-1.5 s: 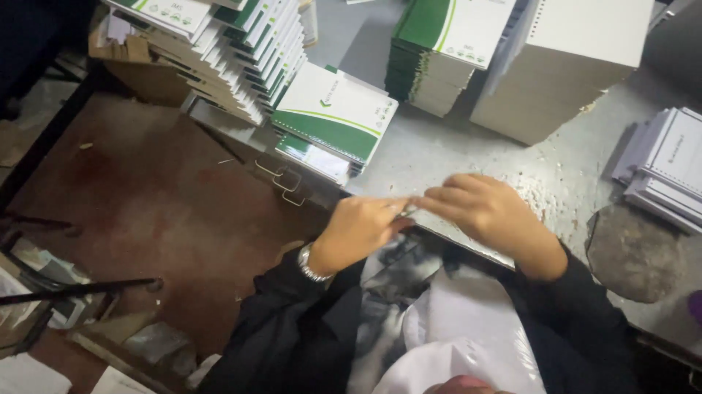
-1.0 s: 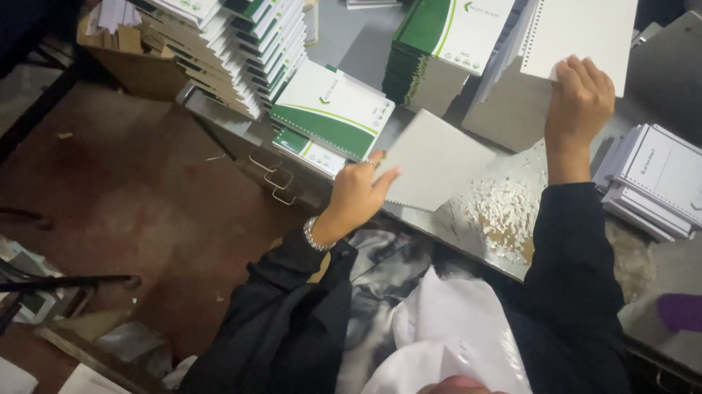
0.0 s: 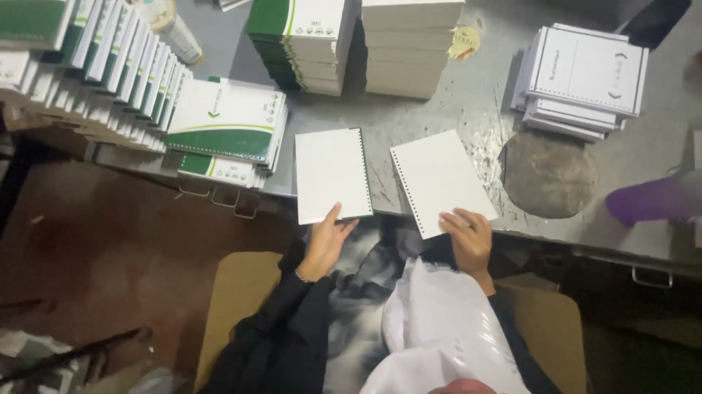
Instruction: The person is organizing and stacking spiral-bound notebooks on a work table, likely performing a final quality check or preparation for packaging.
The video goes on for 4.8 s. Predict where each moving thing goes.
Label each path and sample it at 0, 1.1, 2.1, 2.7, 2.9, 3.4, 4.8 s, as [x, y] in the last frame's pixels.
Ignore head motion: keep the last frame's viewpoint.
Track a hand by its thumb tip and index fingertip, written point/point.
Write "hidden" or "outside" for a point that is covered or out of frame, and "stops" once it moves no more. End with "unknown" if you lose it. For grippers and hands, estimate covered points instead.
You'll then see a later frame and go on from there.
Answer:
white punched back cover: [442, 182] [442, 178] [425, 178] [430, 163] stops
block of printed punched pages: [589, 71] [589, 71] [571, 56] [448, 185] [379, 225] [399, 225] [437, 194]
left hand: [339, 205]/[337, 207] [406, 212]/[409, 202] [396, 209]/[401, 204] [351, 178]/[405, 191] [365, 212]/[369, 210] [360, 221]/[366, 199] [389, 176]/[392, 163]
right hand: [446, 222]/[438, 222] [573, 125]/[573, 123] [585, 67]/[582, 66] [486, 207]/[482, 202] [400, 255]/[386, 234] [447, 217]/[439, 207] [471, 209]/[472, 198]

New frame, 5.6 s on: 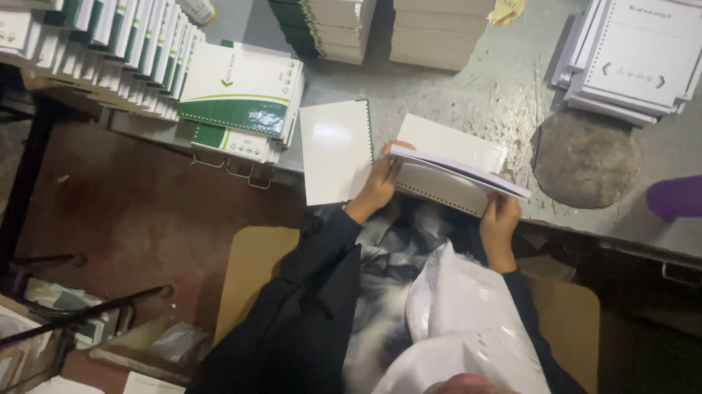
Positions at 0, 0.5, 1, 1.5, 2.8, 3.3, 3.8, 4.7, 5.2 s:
block of printed punched pages: [457, 180] [453, 175] [461, 168] [452, 161] [434, 160] [436, 153] [437, 148] [443, 145] [447, 149]
left hand: [400, 156]/[410, 143] [401, 158]/[405, 145] [402, 152]/[405, 141] [404, 151]/[401, 139] [396, 167]/[389, 153] [397, 165]/[389, 153] [396, 159]/[390, 151] [394, 197]/[385, 166] [392, 195]/[386, 168]
right hand: [494, 189]/[496, 178] [492, 197]/[493, 182] [503, 190]/[506, 181] [491, 190]/[502, 179] [487, 195]/[497, 181] [489, 194]/[498, 180] [497, 188]/[499, 180] [475, 218]/[496, 187] [480, 215]/[496, 188]

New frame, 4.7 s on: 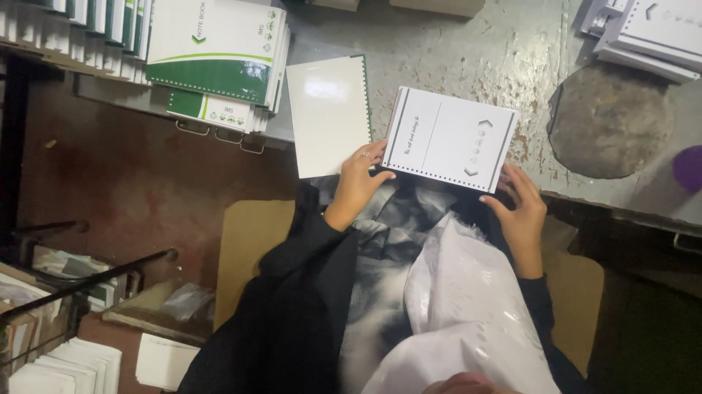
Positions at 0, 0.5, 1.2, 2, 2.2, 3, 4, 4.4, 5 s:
green and white notebook cover: [329, 116] [329, 116] [329, 116] [329, 115] [324, 116] [430, 151] [450, 130] [450, 134] [447, 138]
block of printed punched pages: [451, 139] [456, 143] [451, 145] [451, 174] [451, 174] [451, 174] hidden hidden hidden
left hand: [394, 176]/[385, 141] [392, 173]/[386, 144] [391, 173]/[387, 145] [347, 174]/[353, 139] [322, 166]/[332, 148] [343, 178]/[342, 157] [391, 137]/[384, 132] [393, 139]/[386, 134] [393, 142]/[388, 138]
right hand: [481, 198]/[507, 164] [487, 194]/[507, 166] [488, 194]/[507, 167] [501, 192]/[538, 168] [512, 195]/[521, 182] [494, 184]/[497, 173] [495, 147]/[521, 134] [489, 150]/[516, 136] [491, 151]/[516, 137]

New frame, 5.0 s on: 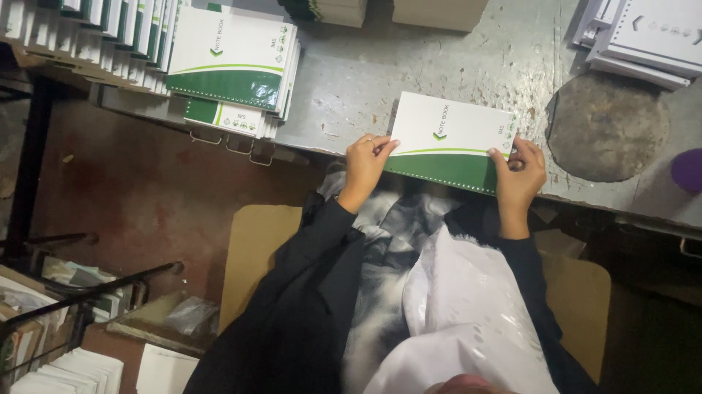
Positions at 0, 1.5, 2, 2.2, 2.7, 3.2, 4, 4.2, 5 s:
green and white notebook cover: [450, 142] [453, 143] [454, 143] [451, 152] [446, 164] [451, 160] [440, 142] [405, 162] [317, 169]
left hand: [397, 144]/[392, 140] [398, 144]/[391, 141] [401, 156]/[390, 150] [397, 165]/[387, 160] [394, 173]/[387, 167] [384, 164]/[376, 146] [377, 155]/[369, 137] [346, 179]/[342, 152] [233, 155]/[249, 133]
right hand: [492, 152]/[515, 138] [494, 153]/[522, 137] [498, 175]/[520, 164] [493, 186]/[517, 174] [490, 198]/[502, 191] [490, 180]/[511, 167] [478, 173]/[489, 158] [455, 205]/[461, 162] [345, 166]/[337, 155]

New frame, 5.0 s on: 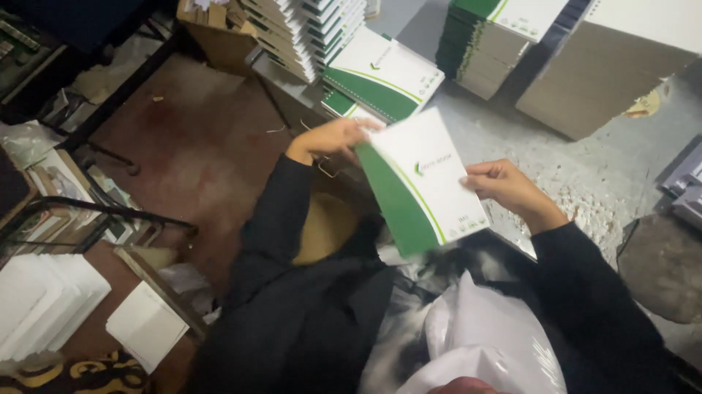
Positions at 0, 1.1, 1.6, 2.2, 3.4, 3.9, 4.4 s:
green and white notebook cover: [422, 181] [388, 79] [382, 81] stops
green and white notebook cover: [510, 12] [510, 12] [510, 12] [507, 3] [467, 153] [467, 149] [484, 140]
white punched back cover: [653, 16] [653, 16] [653, 16] [653, 16] [673, 42] [586, 220] [610, 204]
left hand: [371, 136]/[386, 128] [340, 102]/[332, 106] [335, 101]/[328, 105] [325, 102]/[323, 112] [448, 179]/[441, 166] [432, 171]/[431, 166] [441, 193]/[423, 171]
right hand: [460, 184]/[453, 175] [399, 98]/[409, 101] [409, 91]/[412, 96] [509, 20]/[506, 22] [681, 49]/[675, 63] [649, 254]/[642, 257] [657, 244]/[647, 235]

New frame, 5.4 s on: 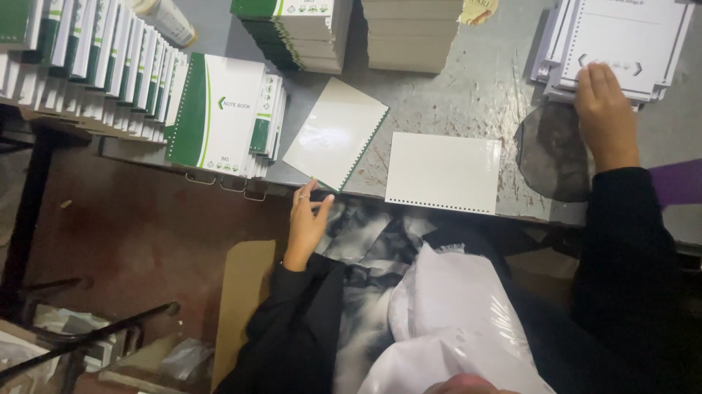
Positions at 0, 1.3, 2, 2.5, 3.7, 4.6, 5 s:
white punched back cover: [443, 172] [443, 172] [449, 169] hidden [431, 153] stops
block of printed punched pages: [616, 42] [420, 222] [368, 173] [424, 175] [436, 185] [440, 181] [441, 179]
left hand: [329, 197]/[316, 180] [376, 209]/[390, 199] [325, 188]/[321, 166] [372, 172]/[368, 148] [379, 175]/[389, 158] [386, 177]/[387, 155] [385, 176]/[387, 153]
right hand: [589, 86]/[580, 71] [474, 257]/[449, 245] [442, 201]/[448, 176] [471, 183]/[481, 163] [472, 189]/[482, 164] [478, 191]/[481, 171] [478, 191]/[482, 171]

